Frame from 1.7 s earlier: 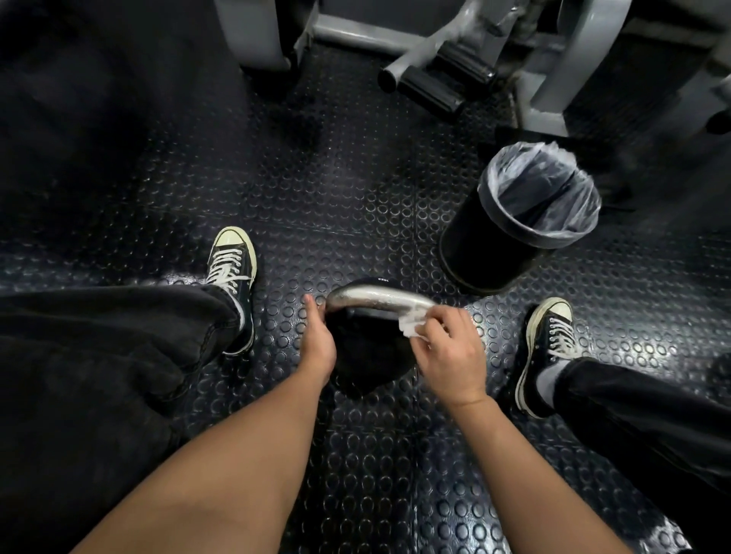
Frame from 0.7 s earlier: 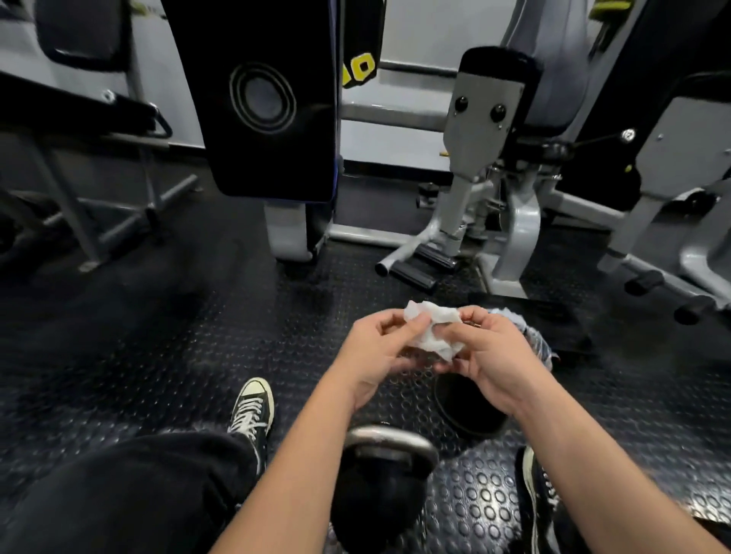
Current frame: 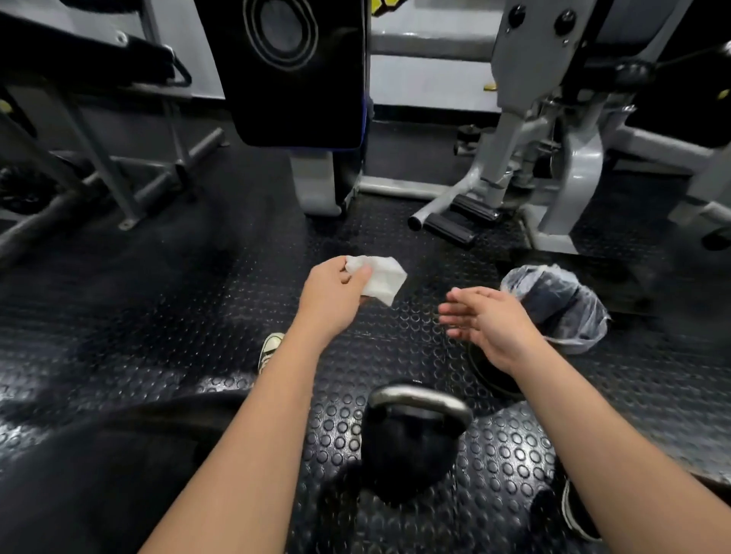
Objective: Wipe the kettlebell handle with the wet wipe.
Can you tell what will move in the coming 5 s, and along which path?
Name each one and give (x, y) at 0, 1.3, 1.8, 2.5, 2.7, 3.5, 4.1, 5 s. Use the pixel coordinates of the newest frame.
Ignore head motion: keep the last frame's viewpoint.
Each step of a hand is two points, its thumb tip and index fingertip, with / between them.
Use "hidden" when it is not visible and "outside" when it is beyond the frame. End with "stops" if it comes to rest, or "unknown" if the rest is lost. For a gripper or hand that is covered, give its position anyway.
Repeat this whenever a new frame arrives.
white wet wipe: (379, 276) (363, 405) (364, 402) (366, 414) (369, 410) (375, 422) (385, 416) (381, 414)
left hand: (367, 264)/(371, 267) (357, 395)/(363, 399) (363, 392)/(373, 395) (362, 405)/(365, 408) (363, 409)/(377, 413) (367, 417)/(373, 417) (379, 418)/(378, 412) (373, 426)/(380, 417)
right hand: (451, 293)/(446, 301) (476, 384)/(460, 416) stops

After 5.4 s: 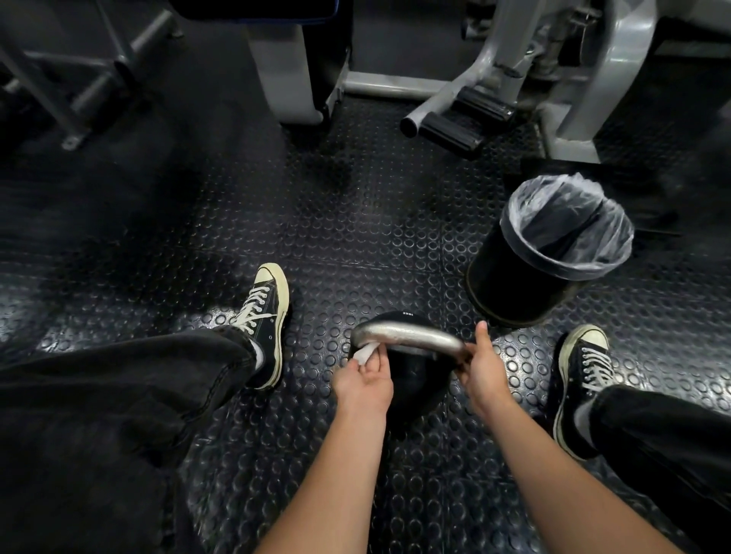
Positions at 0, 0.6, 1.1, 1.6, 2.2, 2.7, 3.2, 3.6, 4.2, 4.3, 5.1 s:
white wet wipe: (365, 353) (351, 338) (362, 322) (360, 321) (360, 322) (364, 321) (357, 322) (362, 325) (353, 334) (360, 332) (369, 346)
left hand: (357, 366)/(365, 355) (342, 333)/(356, 340) (351, 316)/(360, 332) (345, 319)/(353, 325) (349, 321)/(353, 324) (346, 319)/(362, 324) (348, 328)/(357, 325) (352, 330)/(355, 316) (359, 343)/(347, 328) (365, 347)/(353, 330) (365, 349)/(377, 346)

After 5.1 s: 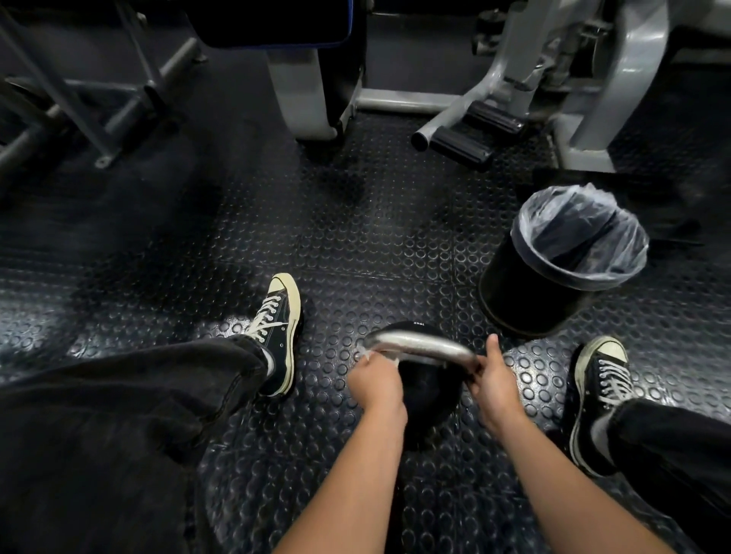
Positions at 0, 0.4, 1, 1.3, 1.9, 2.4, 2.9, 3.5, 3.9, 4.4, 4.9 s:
white wet wipe: (379, 355) (382, 359) (386, 360) (387, 362) (387, 363) (350, 344) (398, 322) (401, 324) (390, 325) (386, 332) (381, 331)
left hand: (376, 358)/(388, 355) (375, 365)/(381, 361) (378, 362)/(392, 357) (383, 359)/(394, 349) (381, 357)/(391, 347) (336, 332)/(344, 348) (388, 308)/(380, 331) (383, 317)/(389, 341) (382, 328)/(394, 315) (386, 346)/(386, 328) (388, 351)/(382, 331)

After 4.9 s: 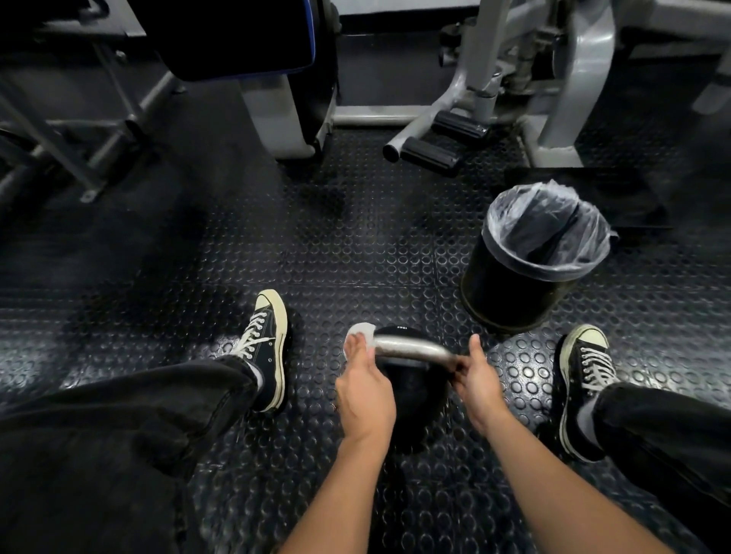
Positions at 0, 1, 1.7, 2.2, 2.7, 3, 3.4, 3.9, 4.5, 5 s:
white wet wipe: (360, 337) (356, 354) (377, 359) (380, 365) (374, 365) (374, 365) (383, 369) (372, 373) (395, 328) (389, 327)
left hand: (367, 355)/(361, 336) (363, 360)/(366, 355) (362, 354)/(375, 358) (367, 368)/(378, 360) (365, 362)/(377, 352) (363, 363)/(376, 351) (368, 365)/(384, 356) (355, 351)/(364, 359) (390, 311)/(372, 335) (382, 317)/(372, 342)

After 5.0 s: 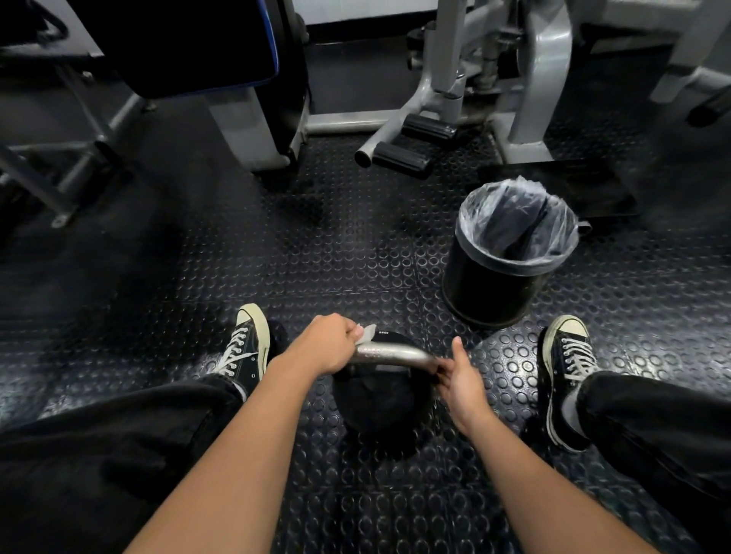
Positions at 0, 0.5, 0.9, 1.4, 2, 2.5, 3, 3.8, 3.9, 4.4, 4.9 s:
white wet wipe: (365, 334) (373, 335) (360, 334) (354, 344) (353, 345) (352, 349) (351, 363) (363, 367) (358, 366) (369, 366) (366, 372)
left hand: (359, 325)/(350, 351) (362, 327)/(355, 353) (359, 342)/(362, 332) (359, 360)/(360, 337) (359, 366)/(353, 334) (361, 369)/(352, 342) (373, 361)/(370, 355) (368, 361)/(383, 362) (364, 360)/(376, 361) (349, 363)/(363, 359) (346, 367)/(357, 360)

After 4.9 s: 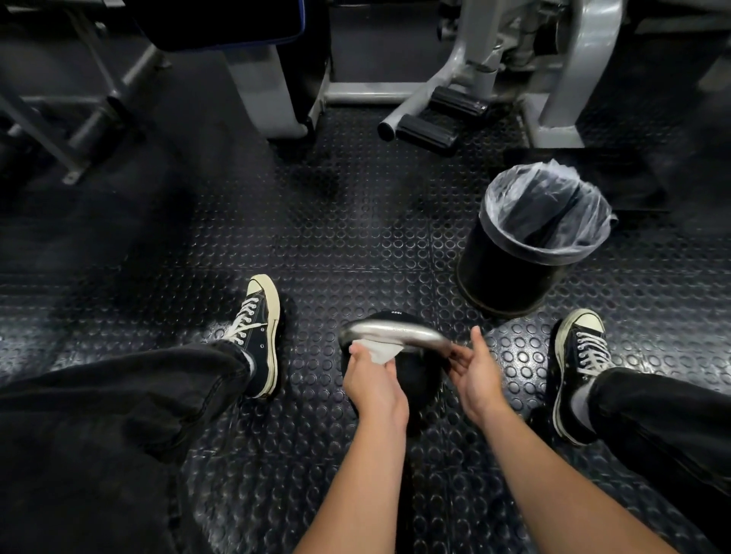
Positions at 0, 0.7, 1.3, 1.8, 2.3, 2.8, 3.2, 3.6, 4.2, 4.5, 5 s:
white wet wipe: (379, 351) (380, 349) (381, 351) (380, 352) (391, 356) (368, 351) (395, 309) (414, 317) (420, 319) (420, 319) (408, 316)
left hand: (359, 344)/(371, 337) (361, 341)/(375, 335) (365, 344)/(378, 338) (362, 345)/(374, 338) (371, 347)/(384, 342) (351, 327)/(360, 335) (396, 294)/(382, 319) (414, 305)/(390, 326) (420, 305)/(396, 325) (419, 305)/(395, 326) (410, 304)/(392, 329)

